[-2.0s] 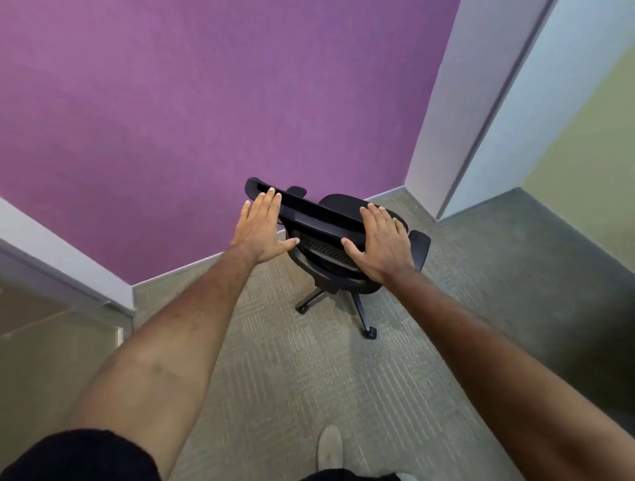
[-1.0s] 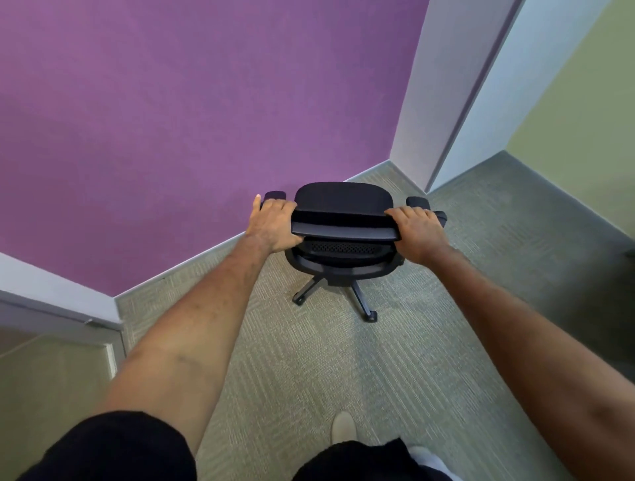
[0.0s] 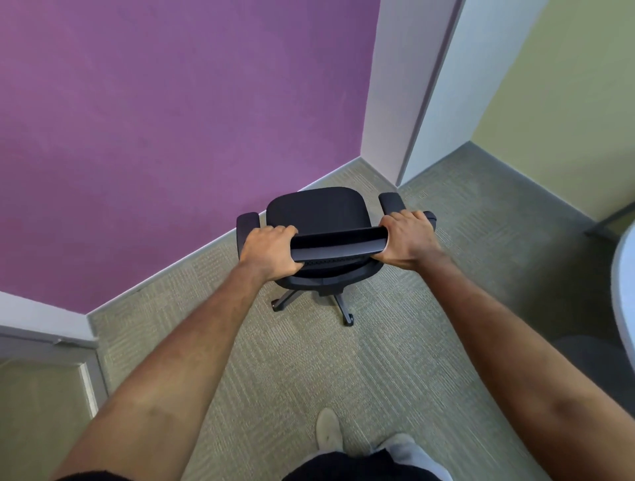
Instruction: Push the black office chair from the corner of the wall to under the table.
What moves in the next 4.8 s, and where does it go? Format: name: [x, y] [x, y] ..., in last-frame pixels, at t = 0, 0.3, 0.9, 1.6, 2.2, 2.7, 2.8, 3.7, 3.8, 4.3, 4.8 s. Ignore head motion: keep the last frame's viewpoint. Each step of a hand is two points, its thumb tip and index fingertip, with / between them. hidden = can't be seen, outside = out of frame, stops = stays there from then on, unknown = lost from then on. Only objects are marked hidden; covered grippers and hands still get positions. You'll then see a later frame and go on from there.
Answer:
black office chair: [325, 248] [344, 262] [398, 287] [468, 255] [519, 186] [544, 130] [549, 118] [598, 80] [607, 75] [631, 70] outside
left hand: [303, 262]/[293, 233] [320, 280]/[312, 251] [358, 289]/[365, 256] [426, 244]/[439, 222] [477, 172]/[489, 161] [505, 119]/[516, 113] [511, 110]/[522, 106] [552, 62]/[566, 63] [560, 60]/[573, 61] [588, 57]/[610, 62] [630, 51]/outside
right hand: [364, 252]/[385, 232] [388, 276]/[408, 256] [432, 310]/[460, 300] [495, 281]/[525, 272] [531, 205]/[561, 201] [549, 146]/[577, 150] [552, 135]/[579, 141] [573, 87]/[597, 100] [581, 77]/[608, 95] [633, 74]/[626, 93] outside

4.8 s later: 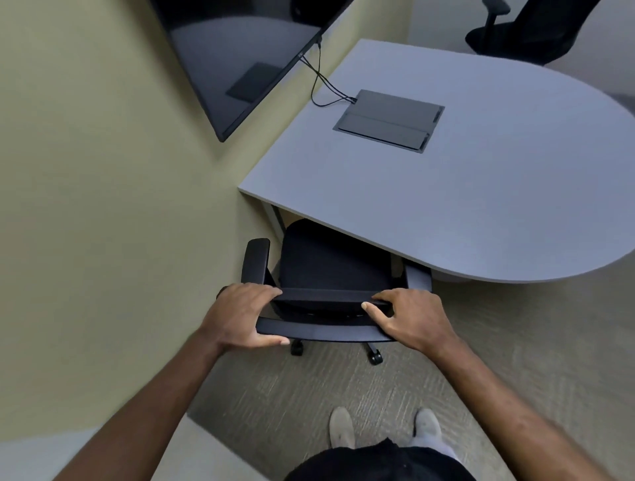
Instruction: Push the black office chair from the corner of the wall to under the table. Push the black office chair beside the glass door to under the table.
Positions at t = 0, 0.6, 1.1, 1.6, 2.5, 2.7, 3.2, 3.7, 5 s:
black office chair: [329, 303] [336, 271] [338, 251] [336, 249] [358, 260] [372, 264] outside stops
left hand: [287, 340]/[276, 294] [307, 270]/[301, 234] [301, 232]/[300, 205] [298, 229]/[297, 201] [364, 248]/[359, 219] [422, 261]/[418, 237] outside/[633, 319] outside outside
right hand: [364, 303]/[371, 294] [379, 251]/[382, 250] [369, 225]/[376, 235] [366, 220]/[373, 227] [414, 242]/[418, 235] [464, 270]/[467, 262] outside outside outside

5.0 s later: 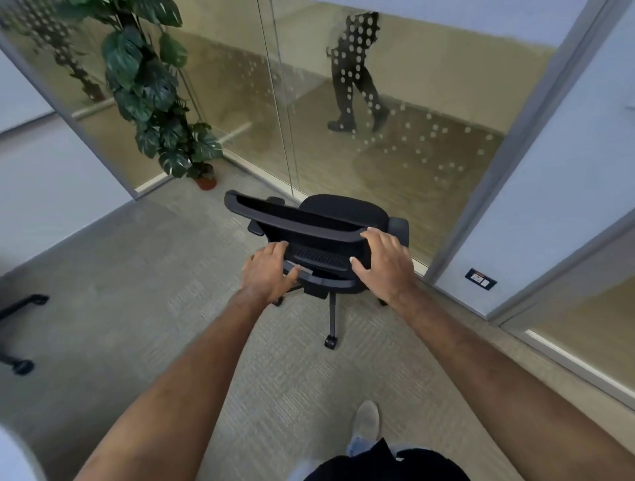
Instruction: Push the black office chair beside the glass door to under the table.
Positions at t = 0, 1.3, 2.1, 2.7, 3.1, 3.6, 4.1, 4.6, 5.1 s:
black office chair: [327, 248] [329, 247] [329, 257] [292, 273] [250, 295] [208, 332] [199, 352] [202, 396] [199, 419]
left hand: [299, 267]/[285, 245] [284, 235]/[277, 215] [320, 256]/[297, 244] [296, 278]/[265, 271] [262, 299]/[222, 300] [225, 326]/[189, 350] [232, 317]/[206, 354] [250, 339]/[228, 383] [239, 360]/[212, 412]
right hand: [353, 262]/[364, 238] [344, 238]/[347, 223] [380, 234]/[371, 222] [345, 240]/[329, 228] [298, 247]/[277, 239] [249, 261]/[225, 259] [229, 259]/[203, 265] [219, 277]/[196, 295] [202, 302]/[179, 321]

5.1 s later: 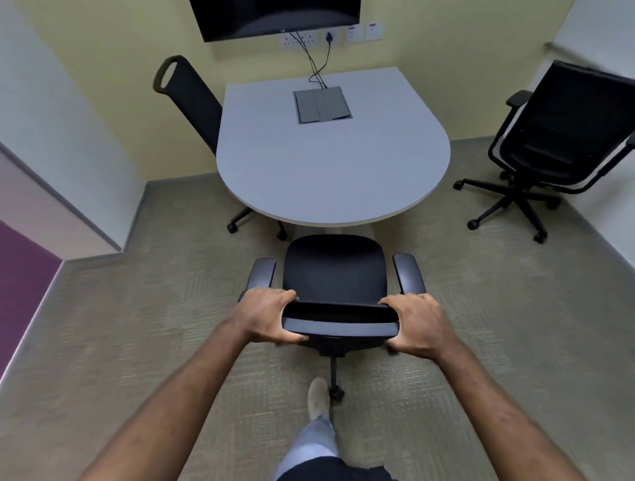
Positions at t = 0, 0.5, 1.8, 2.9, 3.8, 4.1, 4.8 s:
black office chair: [335, 305] [331, 283] [349, 269] [359, 264] [345, 242] [344, 243] [342, 248]
left hand: [308, 336]/[294, 302] [309, 312]/[294, 283] [323, 304]/[309, 274] [339, 303]/[318, 278] [327, 260]/[310, 239] [326, 266]/[309, 245] [324, 278]/[306, 258]
right hand: [386, 335]/[382, 310] [379, 309]/[376, 286] [396, 298]/[389, 274] [411, 302]/[406, 279] [389, 259]/[383, 240] [391, 265]/[384, 246] [391, 279]/[385, 256]

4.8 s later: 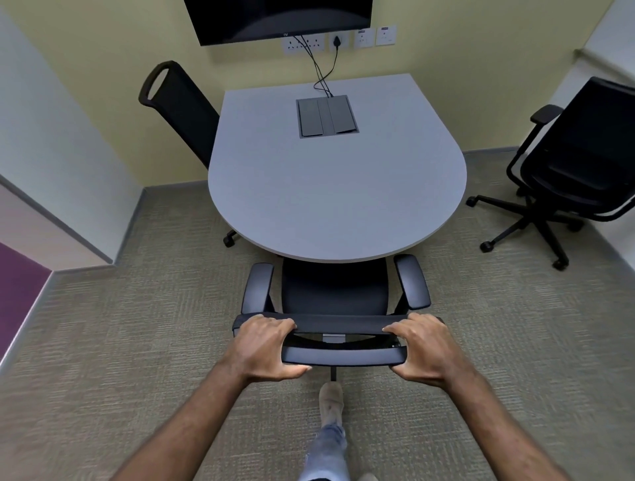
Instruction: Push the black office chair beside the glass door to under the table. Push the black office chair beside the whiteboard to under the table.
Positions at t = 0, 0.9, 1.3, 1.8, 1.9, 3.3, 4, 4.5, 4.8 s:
black office chair: [335, 322] [324, 276] [322, 275] [322, 278] [321, 279] [283, 298] stops
left hand: [310, 364]/[291, 330] [297, 286]/[279, 264] [296, 280]/[278, 258] [295, 280]/[278, 259] [295, 281]/[278, 260] [509, 291]/[499, 266] outside/[624, 245] outside outside
right hand: [394, 366]/[388, 331] [367, 284]/[364, 265] [364, 279]/[360, 257] [359, 278]/[358, 257] [359, 279]/[358, 258] [538, 326]/[568, 303] outside outside outside

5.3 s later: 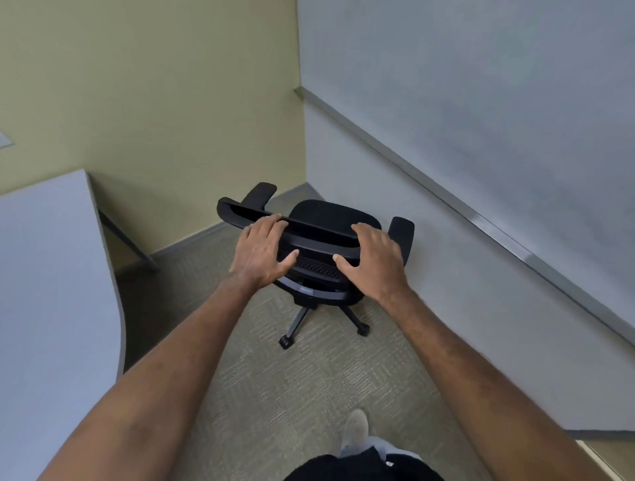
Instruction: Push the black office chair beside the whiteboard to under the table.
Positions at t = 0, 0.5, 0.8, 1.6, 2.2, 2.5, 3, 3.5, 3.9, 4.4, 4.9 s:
black office chair: [319, 253] [318, 255] [318, 258] [325, 255] [327, 253] [315, 249] [280, 252] [246, 255] [218, 259] [208, 256] [222, 256]
left hand: [297, 251]/[283, 224] [290, 244]/[281, 212] [274, 242]/[271, 212] [313, 242]/[286, 227] [349, 238]/[311, 231] [344, 235]/[304, 232] [318, 225]/[278, 230] [269, 222]/[231, 223] [250, 201]/[215, 214] [246, 178]/[217, 194] [266, 177]/[238, 193]
right hand: [334, 257]/[355, 227] [307, 253]/[332, 229] [310, 256]/[331, 232] [357, 244]/[356, 227] [385, 233]/[377, 215] [375, 227]/[365, 209] [346, 213]/[330, 196] [299, 193]/[285, 185] [270, 170]/[251, 166] [254, 151]/[233, 149] [273, 154]/[248, 148]

